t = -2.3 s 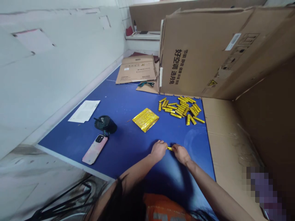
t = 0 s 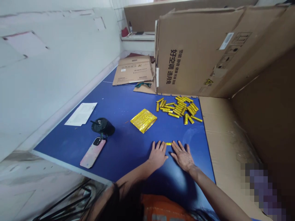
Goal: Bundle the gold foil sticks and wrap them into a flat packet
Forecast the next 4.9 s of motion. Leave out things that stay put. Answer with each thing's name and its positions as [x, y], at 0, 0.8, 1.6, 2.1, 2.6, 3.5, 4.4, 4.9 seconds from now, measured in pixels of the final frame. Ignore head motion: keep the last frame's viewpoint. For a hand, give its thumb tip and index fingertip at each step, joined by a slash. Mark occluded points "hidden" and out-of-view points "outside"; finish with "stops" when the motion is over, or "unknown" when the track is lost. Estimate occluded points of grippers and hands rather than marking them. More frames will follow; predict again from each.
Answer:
left hand: [169, 155]/[167, 144] [171, 158]/[171, 146] [168, 157]/[168, 145] [167, 157]/[167, 145] [172, 158]/[171, 145] [169, 159]/[170, 146] [166, 150]/[169, 145] [166, 147]/[166, 149]
right hand: [171, 154]/[171, 144] [168, 154]/[169, 144] [170, 155]/[171, 146] [164, 156]/[166, 144] [171, 155]/[172, 146] [172, 155]/[171, 146] [174, 146]/[172, 145] [168, 148]/[170, 152]

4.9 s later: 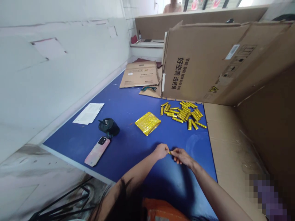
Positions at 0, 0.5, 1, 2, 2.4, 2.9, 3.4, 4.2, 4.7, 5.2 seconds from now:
folded gold foil piece: [171, 153] [169, 149] [171, 145] [168, 140] [174, 144] [173, 141] [172, 139] [173, 141] [175, 146] [174, 147]
left hand: [169, 151]/[169, 153] [173, 148]/[171, 150] [173, 138]/[170, 142] [171, 134]/[166, 138] [178, 141]/[175, 143] [175, 136]/[172, 140] [174, 135]/[172, 135] [173, 135]/[169, 138] [177, 144]/[175, 145] [174, 143]/[174, 145]
right hand: [171, 152]/[173, 156] [170, 150]/[171, 157] [172, 148]/[171, 154] [175, 152]/[174, 159] [176, 145]/[173, 153] [174, 143]/[173, 149] [176, 142]/[174, 145] [177, 146]/[175, 149] [176, 147]/[176, 155] [177, 147]/[176, 151]

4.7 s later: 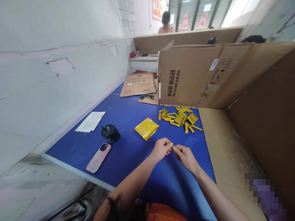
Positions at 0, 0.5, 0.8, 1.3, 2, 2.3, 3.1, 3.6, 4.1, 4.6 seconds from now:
folded gold foil piece: [171, 147] [171, 147] [171, 150] [170, 149] [175, 151] [175, 146] [179, 152] [190, 171] [179, 143] [177, 142]
left hand: [173, 144]/[172, 145] [171, 144]/[171, 146] [170, 148]/[172, 148] [168, 147]/[168, 147] [172, 152]/[171, 145] [170, 145]/[169, 146] [179, 154]/[178, 150] [189, 160]/[183, 156] [174, 145]/[169, 147] [173, 146]/[169, 148]
right hand: [173, 147]/[173, 154] [173, 147]/[173, 151] [173, 149]/[176, 156] [175, 150]/[175, 153] [178, 145]/[177, 150] [181, 147]/[182, 148] [185, 149]/[184, 151] [187, 155]/[186, 158] [193, 142]/[191, 144] [188, 147]/[188, 143]

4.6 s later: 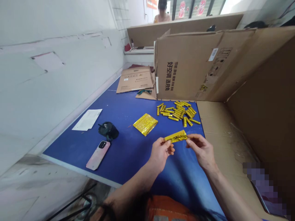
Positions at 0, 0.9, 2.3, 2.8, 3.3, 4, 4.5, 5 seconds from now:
folded gold foil piece: [176, 137] [177, 139] [180, 150] [179, 149] [179, 154] [181, 152] [181, 150] [182, 149]
left hand: [172, 141]/[168, 143] [173, 139]/[169, 137] [175, 147]/[182, 151] [178, 148]/[181, 151] [178, 150]/[181, 154] [175, 154]/[180, 159] [177, 157]/[185, 151] [179, 159]/[186, 148]
right hand: [187, 141]/[187, 137] [187, 143]/[188, 144] [186, 144]/[186, 147] [184, 147]/[184, 149] [182, 145]/[182, 149] [184, 145]/[184, 148] [182, 141]/[183, 145] [183, 140]/[184, 143]

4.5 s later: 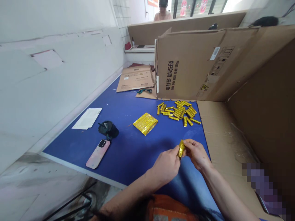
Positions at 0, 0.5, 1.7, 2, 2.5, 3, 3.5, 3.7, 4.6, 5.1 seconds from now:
left hand: [178, 157]/[185, 151] [180, 158]/[186, 147] [173, 151]/[176, 145] [170, 149]/[173, 146] [170, 146]/[170, 146] [174, 146]/[172, 146] [175, 147]/[175, 146] [175, 149]/[177, 149] [173, 153]/[179, 149] [174, 153]/[181, 150]
right hand: [182, 141]/[183, 145] [184, 140]/[184, 143] [186, 144]/[184, 141] [183, 149]/[182, 148] [179, 153]/[177, 148] [182, 149]/[181, 147] [185, 146]/[182, 148] [183, 149]/[181, 147] [181, 151]/[177, 150] [181, 152]/[177, 150]

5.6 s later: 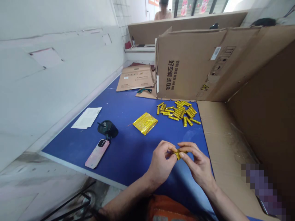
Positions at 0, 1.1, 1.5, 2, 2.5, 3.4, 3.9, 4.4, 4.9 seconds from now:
folded gold foil piece: [178, 155] [184, 153] [186, 156] [184, 156] [185, 156] [182, 156] [181, 154] stops
left hand: [175, 154]/[177, 154] [175, 157]/[180, 157] [177, 160]/[184, 158] [177, 159]/[185, 155] [175, 159]/[186, 157] [178, 151]/[179, 153] [179, 155]/[180, 150] [177, 158]/[185, 151] [176, 161]/[186, 157]
right hand: [181, 154]/[179, 154] [191, 145]/[190, 149] [190, 146]/[192, 150] [191, 147]/[192, 150] [190, 147]/[193, 150] [187, 147]/[188, 150] [186, 146]/[187, 147] [185, 146]/[185, 146] [185, 146]/[184, 148]

